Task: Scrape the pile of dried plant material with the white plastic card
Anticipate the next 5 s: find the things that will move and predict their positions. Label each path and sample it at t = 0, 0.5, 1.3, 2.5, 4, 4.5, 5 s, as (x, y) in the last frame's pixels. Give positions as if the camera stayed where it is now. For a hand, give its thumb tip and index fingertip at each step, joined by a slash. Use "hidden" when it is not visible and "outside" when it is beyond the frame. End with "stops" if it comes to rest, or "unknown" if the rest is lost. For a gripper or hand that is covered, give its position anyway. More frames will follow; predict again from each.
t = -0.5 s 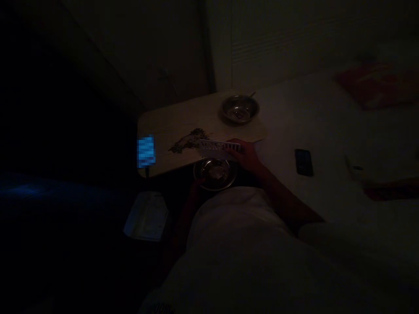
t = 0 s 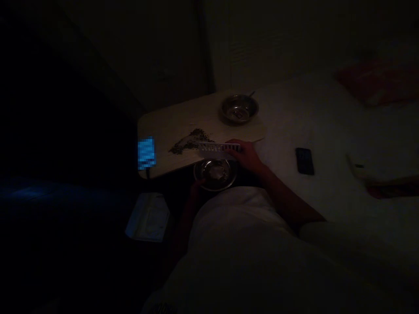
white slotted plastic card: (219, 151) (227, 142) (232, 141) stops
right hand: (227, 151)/(224, 147) (234, 140)/(234, 138) (239, 136)/(240, 135) stops

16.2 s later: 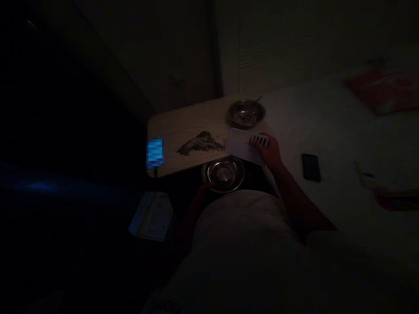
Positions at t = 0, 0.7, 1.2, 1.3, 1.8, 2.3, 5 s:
white slotted plastic card: (246, 146) (246, 145) (248, 144) (247, 144) (247, 143) (246, 143) (255, 135)
right hand: (251, 142)/(253, 142) (252, 141)/(254, 141) (253, 140)/(255, 140) (253, 140)/(254, 140) (253, 139)/(255, 139) (253, 140)/(254, 140) (262, 133)/(262, 133)

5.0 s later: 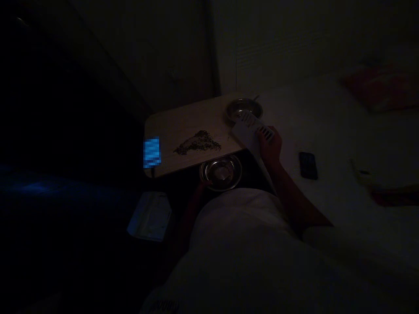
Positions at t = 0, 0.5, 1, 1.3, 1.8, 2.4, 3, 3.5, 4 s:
white slotted plastic card: (252, 133) (249, 137) (247, 135) (247, 134) (245, 136) (244, 139) (245, 142) (249, 145) (249, 142)
left hand: (212, 181)/(212, 180) (212, 180)/(212, 181) (215, 180)/(215, 174) (216, 181)/(214, 173) (215, 180)/(215, 175) (218, 180)/(216, 173) (221, 179)/(220, 171) stops
right hand: (259, 131)/(260, 131) (254, 134)/(255, 133) (253, 134)/(253, 133) (252, 134)/(252, 132) (250, 136)/(250, 134) (250, 140)/(248, 136) (254, 141)/(250, 139) (259, 144)/(255, 143) (256, 141)/(254, 138)

